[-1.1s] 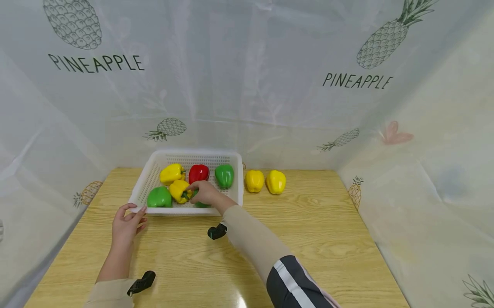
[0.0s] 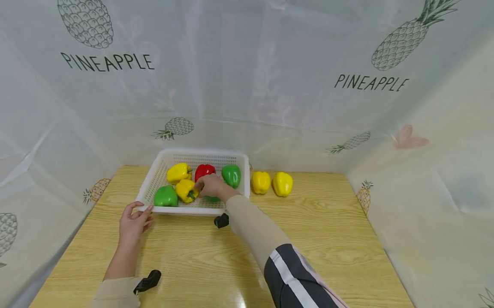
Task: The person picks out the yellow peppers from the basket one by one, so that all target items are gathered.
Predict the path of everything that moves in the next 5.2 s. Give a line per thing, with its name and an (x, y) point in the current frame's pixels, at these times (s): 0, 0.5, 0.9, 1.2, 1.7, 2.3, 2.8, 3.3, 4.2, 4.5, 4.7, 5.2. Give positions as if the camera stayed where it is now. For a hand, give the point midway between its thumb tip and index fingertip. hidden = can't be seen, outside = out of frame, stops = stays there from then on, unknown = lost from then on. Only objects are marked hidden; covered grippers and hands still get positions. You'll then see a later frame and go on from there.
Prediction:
yellow bell pepper: (186, 191) (186, 191) (186, 190) (186, 191) (189, 192) (192, 197) (195, 200) (197, 198) (218, 196) (225, 195) (229, 193) (242, 190)
right hand: (195, 195) (195, 200) (192, 204) (192, 205) (196, 205) (198, 203) (198, 203) (200, 199) (218, 189) (226, 185) (232, 183) (251, 182)

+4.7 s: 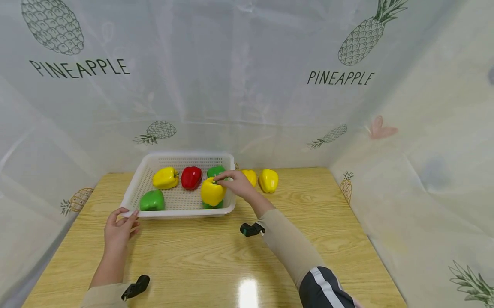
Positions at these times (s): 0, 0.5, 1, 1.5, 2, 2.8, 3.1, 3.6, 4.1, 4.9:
yellow bell pepper: (212, 192) (225, 188) (238, 185) (246, 186) (256, 197) (268, 207) (272, 208) (278, 209) (281, 206) (281, 203)
right hand: (216, 182) (234, 180) (247, 178) (254, 180) (263, 192) (275, 201) (278, 202) (284, 201) (288, 197) (282, 198)

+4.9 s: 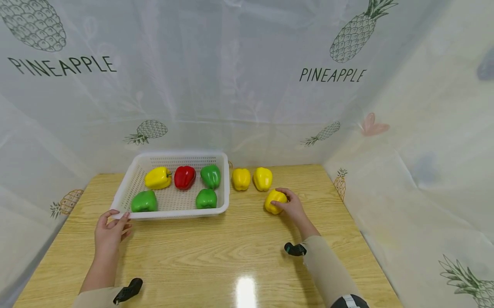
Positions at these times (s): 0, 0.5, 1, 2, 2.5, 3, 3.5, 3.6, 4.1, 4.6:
yellow bell pepper: (275, 202) (274, 200) (277, 197) (282, 189) (283, 186) (283, 183) stops
right hand: (276, 197) (274, 197) (278, 194) (284, 186) (285, 182) (286, 180) stops

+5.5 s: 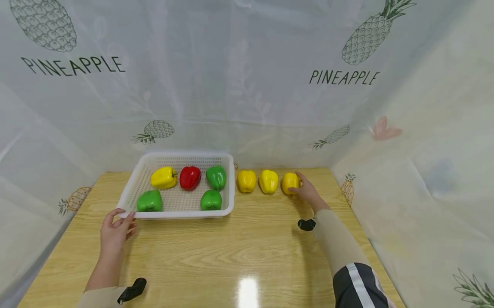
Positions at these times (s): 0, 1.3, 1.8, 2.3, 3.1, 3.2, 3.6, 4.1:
right hand: (295, 181) (258, 172) (238, 173) (219, 173) (190, 179) (187, 180) (180, 182) (175, 181)

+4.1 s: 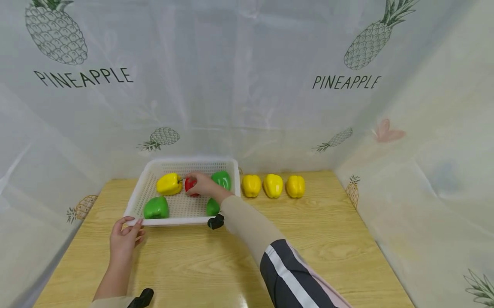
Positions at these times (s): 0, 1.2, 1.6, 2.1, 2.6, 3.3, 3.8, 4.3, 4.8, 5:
yellow bell pepper: (169, 184) (169, 184) (169, 184) (169, 181) (171, 180) (171, 182) (170, 184) (170, 183) (177, 187) (181, 192)
red bell pepper: (192, 185) (192, 185) (193, 185) (198, 194) (197, 195) (196, 196) (197, 199) (200, 205) stops

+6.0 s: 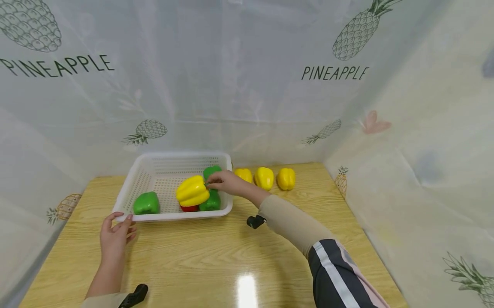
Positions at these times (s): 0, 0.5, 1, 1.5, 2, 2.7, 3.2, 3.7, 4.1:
yellow bell pepper: (192, 191) (205, 192) (218, 189) (231, 191) (245, 193) (257, 195) (267, 200) (280, 201) (288, 201)
right hand: (205, 188) (218, 190) (232, 187) (245, 189) (259, 193) (271, 197) (281, 200) (294, 197) (303, 196)

